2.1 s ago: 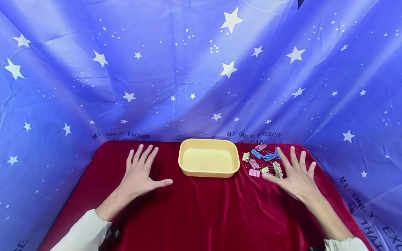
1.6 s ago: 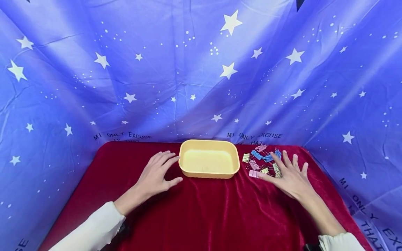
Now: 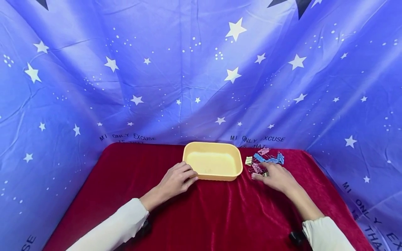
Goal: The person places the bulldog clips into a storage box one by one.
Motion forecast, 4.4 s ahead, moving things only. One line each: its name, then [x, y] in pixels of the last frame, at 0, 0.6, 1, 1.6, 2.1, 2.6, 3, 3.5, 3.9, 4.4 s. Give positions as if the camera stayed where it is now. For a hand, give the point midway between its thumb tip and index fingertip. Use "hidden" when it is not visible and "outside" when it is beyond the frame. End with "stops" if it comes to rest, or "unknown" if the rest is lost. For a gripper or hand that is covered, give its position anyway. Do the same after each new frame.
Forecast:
pink bulldog clip: [257, 176] [257, 176] [257, 176] [258, 178] [257, 177] [257, 171] [255, 162] [239, 157] [222, 163] [204, 167]
right hand: [261, 170] [264, 170] [261, 170] [262, 172] [267, 170] [270, 166] [267, 158] [250, 152] [231, 157] [211, 163]

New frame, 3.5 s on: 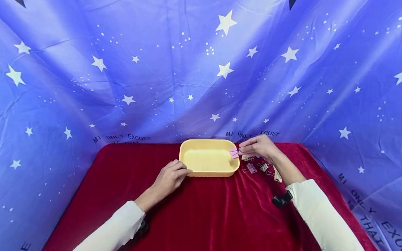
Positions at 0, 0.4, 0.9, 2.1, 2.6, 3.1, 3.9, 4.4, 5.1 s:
pink bulldog clip: [234, 153] [217, 160] [199, 165] [189, 166] stops
right hand: [245, 148] [226, 154] [207, 161] [215, 158] [231, 155] [249, 153] [259, 154] stops

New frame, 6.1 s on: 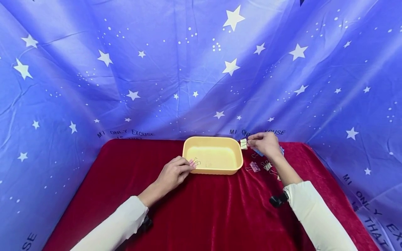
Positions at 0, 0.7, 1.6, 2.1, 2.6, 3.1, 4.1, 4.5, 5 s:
yellow bulldog clip: [244, 144] [226, 150] [206, 162] [198, 163] stops
right hand: [254, 140] [234, 147] [214, 157] [206, 160] [210, 158] [222, 154] [253, 157] [258, 161] [257, 165]

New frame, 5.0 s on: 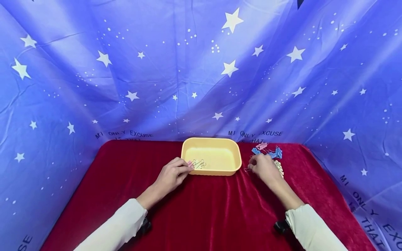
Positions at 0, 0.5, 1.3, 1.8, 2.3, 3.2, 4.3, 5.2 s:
pink bulldog clip: [251, 168] [253, 166] [243, 151] [218, 160] [208, 165] [215, 165] stops
yellow bulldog clip: [281, 172] [281, 172] [281, 172] [281, 172] [281, 172] [281, 172] [279, 177] [266, 173]
right hand: [255, 166] [260, 164] [252, 145] [227, 154] [218, 161] [246, 158] [280, 171] [276, 165]

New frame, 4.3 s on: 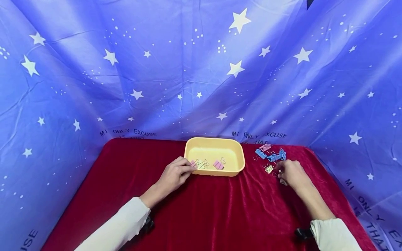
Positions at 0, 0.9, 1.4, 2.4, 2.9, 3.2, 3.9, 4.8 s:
yellow bulldog clip: [283, 179] [270, 175] [261, 160] [234, 160] [227, 165] stops
right hand: [284, 173] [280, 166] [276, 155] [243, 153] [236, 156] [241, 153] [268, 155] [284, 162]

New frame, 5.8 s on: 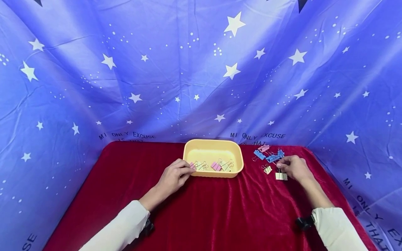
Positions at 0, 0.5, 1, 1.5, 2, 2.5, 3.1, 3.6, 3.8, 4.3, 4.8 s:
yellow bulldog clip: [281, 176] [275, 173] [263, 162] [243, 158] [223, 163] [212, 167] [209, 167] stops
right hand: [284, 166] [286, 165] [278, 158] [257, 151] [234, 156] [222, 161] [236, 153] [257, 156] [263, 158] [270, 160] [270, 167]

